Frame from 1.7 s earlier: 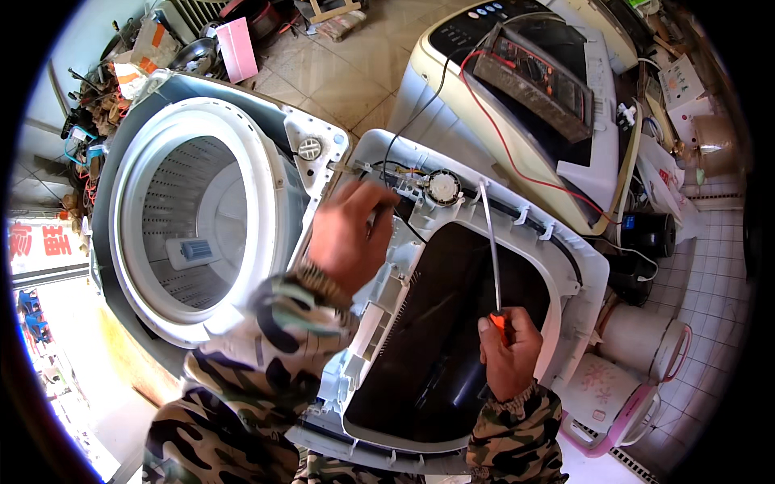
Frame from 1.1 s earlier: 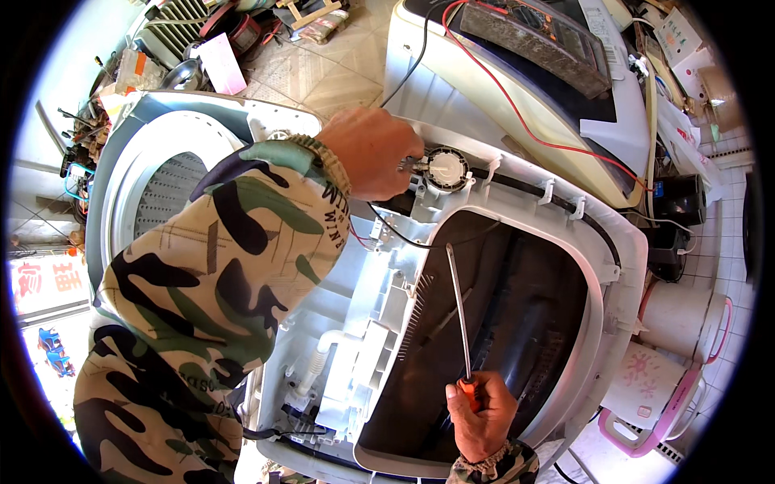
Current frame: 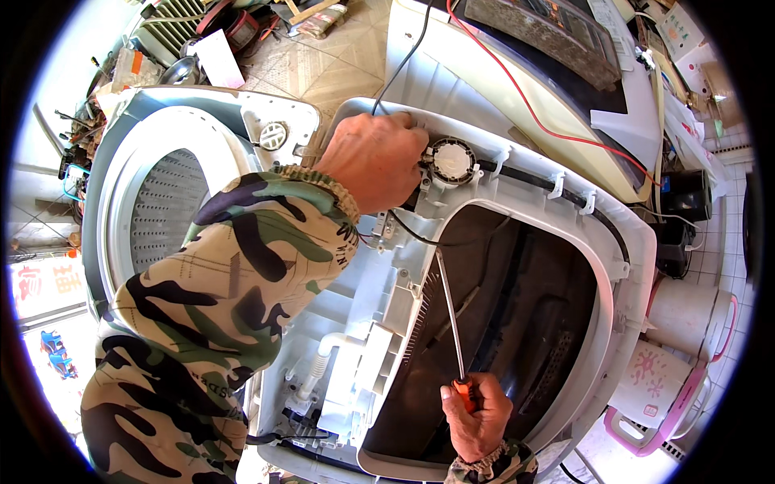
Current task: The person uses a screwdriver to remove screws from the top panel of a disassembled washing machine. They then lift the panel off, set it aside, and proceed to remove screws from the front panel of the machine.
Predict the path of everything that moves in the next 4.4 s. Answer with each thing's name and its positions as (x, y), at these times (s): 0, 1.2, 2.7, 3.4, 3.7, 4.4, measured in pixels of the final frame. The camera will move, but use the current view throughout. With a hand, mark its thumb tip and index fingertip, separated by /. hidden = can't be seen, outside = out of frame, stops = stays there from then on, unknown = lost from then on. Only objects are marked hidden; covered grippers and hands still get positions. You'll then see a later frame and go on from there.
orange-handled screwdriver: (455, 339) (549, 239) (445, 471) (495, 467) (515, 457) outside
black multimeter test lead: (378, 103) (378, 103) (378, 103) outside hidden hidden
left hand: (408, 162)/(405, 150) (413, 164)/(411, 153) (425, 370)/(427, 328) unknown
right hand: (443, 390)/(457, 385) (508, 314)/(529, 298) outside outside outside outside

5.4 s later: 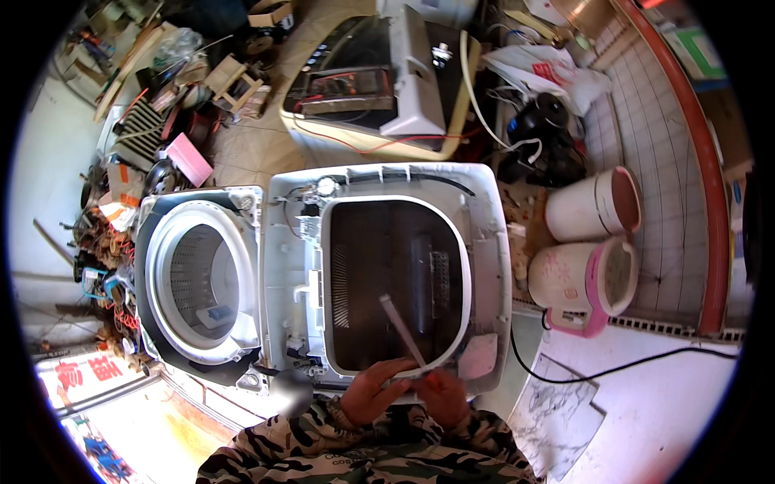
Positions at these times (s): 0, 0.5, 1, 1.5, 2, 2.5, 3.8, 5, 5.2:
orange-handled screwdriver: (412, 347) (532, 232) hidden hidden hidden hidden hidden hidden hidden
washing machine top cover with dark lid: (387, 281) (387, 281) (375, 281) (379, 282) (386, 276) (381, 287) (376, 283) (381, 275) (364, 285)
left hand: (402, 379)/(410, 363) (333, 388)/(335, 382) (315, 409)/(319, 407) (300, 391)/(304, 372) (313, 391)/(307, 368) (317, 391)/(310, 378) (323, 390)/(325, 384) (311, 388)/(308, 374) (306, 388)/(305, 370)
right hand: (416, 383)/(421, 379) (530, 256)/(535, 256) (525, 265)/(529, 272) (519, 278)/(517, 272) (526, 279)/(528, 273) (561, 279)/(573, 262) (562, 277)/(567, 268) (517, 279)/(524, 272) (514, 279)/(521, 270)

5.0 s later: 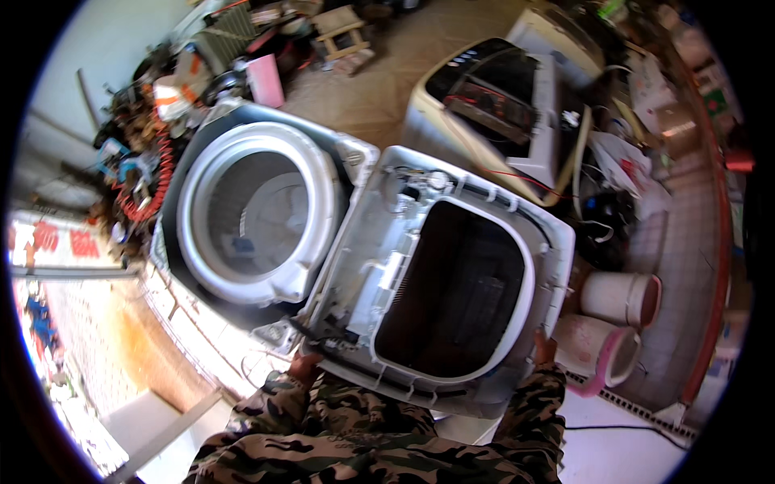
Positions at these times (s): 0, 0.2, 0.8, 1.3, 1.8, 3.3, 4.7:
long gray plastic panel: hidden hidden (192, 180) (192, 180) (192, 180) (190, 169) (157, 112)
left hand: (316, 359)/(317, 345) (314, 358)/(315, 340) (271, 403)/(275, 403) (253, 399)/(259, 399) (197, 368)/(202, 367) (151, 233)/(146, 225) (127, 116)/(138, 116)
right hand: (532, 330)/(537, 326) (534, 329)/(538, 324) (386, 344)/(392, 333) (209, 320)/(210, 311) (153, 256)/(153, 251) (221, 192)/(221, 192) (113, 204)/(122, 208)

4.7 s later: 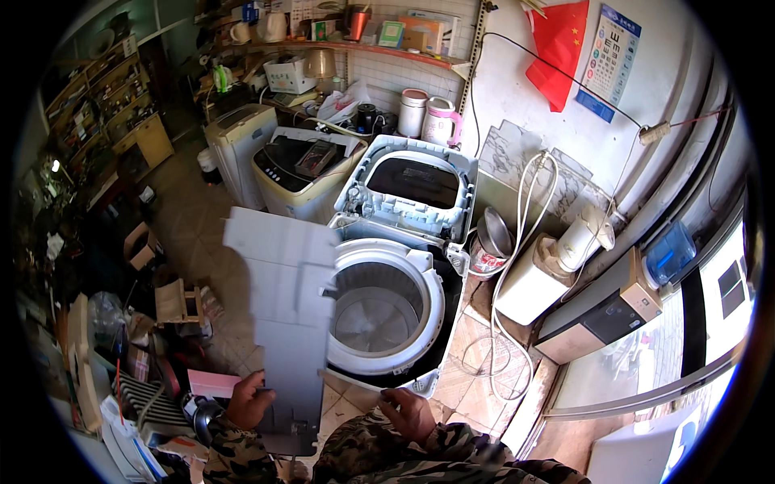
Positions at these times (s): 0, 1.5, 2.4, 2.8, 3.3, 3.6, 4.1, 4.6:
long gray plastic panel: (291, 321) (354, 274) (360, 266) (364, 250) (363, 250) (378, 237) (387, 235) (395, 223)
left hand: (272, 394)/(277, 375) (216, 268)/(222, 271) (290, 220)/(296, 229) (304, 213)/(311, 217) (313, 207)/(320, 212) (326, 204)/(330, 208) (327, 204)/(330, 208) (333, 200)/(337, 203)
right hand: (379, 405)/(382, 394) (353, 297)/(353, 296) (360, 271)/(360, 269) (372, 257)/(371, 255) (373, 250)/(375, 253) (391, 235)/(393, 238) (392, 230)/(394, 232) (401, 228)/(402, 229)

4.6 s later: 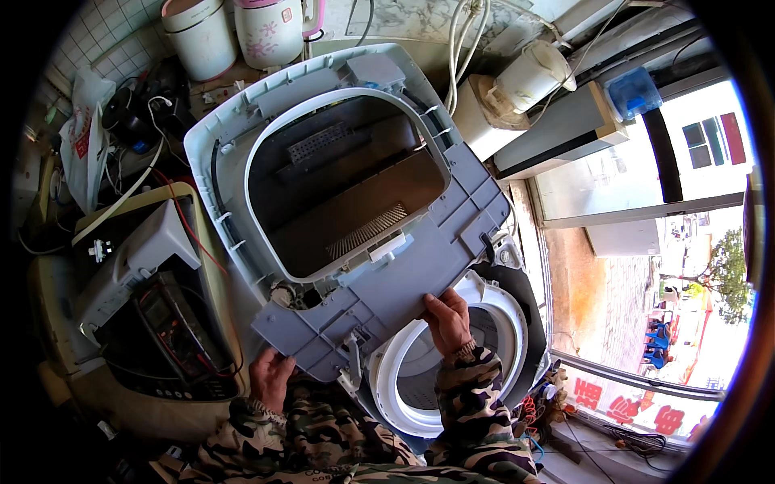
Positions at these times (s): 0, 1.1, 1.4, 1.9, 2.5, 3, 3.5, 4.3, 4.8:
long gray plastic panel: (390, 278) (385, 270) (381, 268) (380, 270) (387, 269) (386, 266) (393, 260) (393, 253) (388, 271)
left hand: (292, 357)/(291, 344) (279, 321)/(276, 317) (277, 321)/(274, 323) (278, 315)/(261, 308) (277, 300)/(278, 286) (274, 303)/(275, 288) (269, 306)/(254, 288) (261, 314)/(245, 303) (278, 309)/(254, 292)
right hand: (428, 295)/(422, 287) (421, 281)/(415, 287) (418, 280)/(414, 284) (421, 282)/(417, 289) (438, 275)/(433, 287) (471, 247)/(478, 248) (486, 220)/(496, 208) (490, 223)/(491, 210) (499, 221)/(498, 209)

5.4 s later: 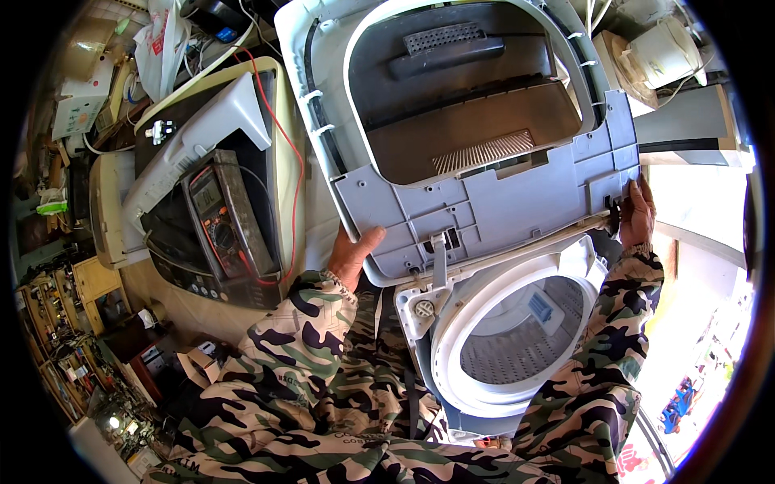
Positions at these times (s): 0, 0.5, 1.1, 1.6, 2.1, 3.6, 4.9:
long gray plastic panel: (499, 202) (499, 200) (499, 202) (501, 202) (488, 201) (490, 188) (507, 193)
left hand: (377, 229)/(369, 208) (350, 193)/(354, 185) (370, 186)/(357, 175) (377, 190)/(357, 175) (362, 211)/(326, 179) (421, 257)/(427, 244) (419, 221)/(429, 191)
right hand: (634, 183)/(635, 170) (632, 181)/(629, 175) (627, 169)/(637, 165) (626, 153)/(643, 164) (619, 148)/(638, 155) (629, 153)/(638, 152) (626, 164)/(635, 162)

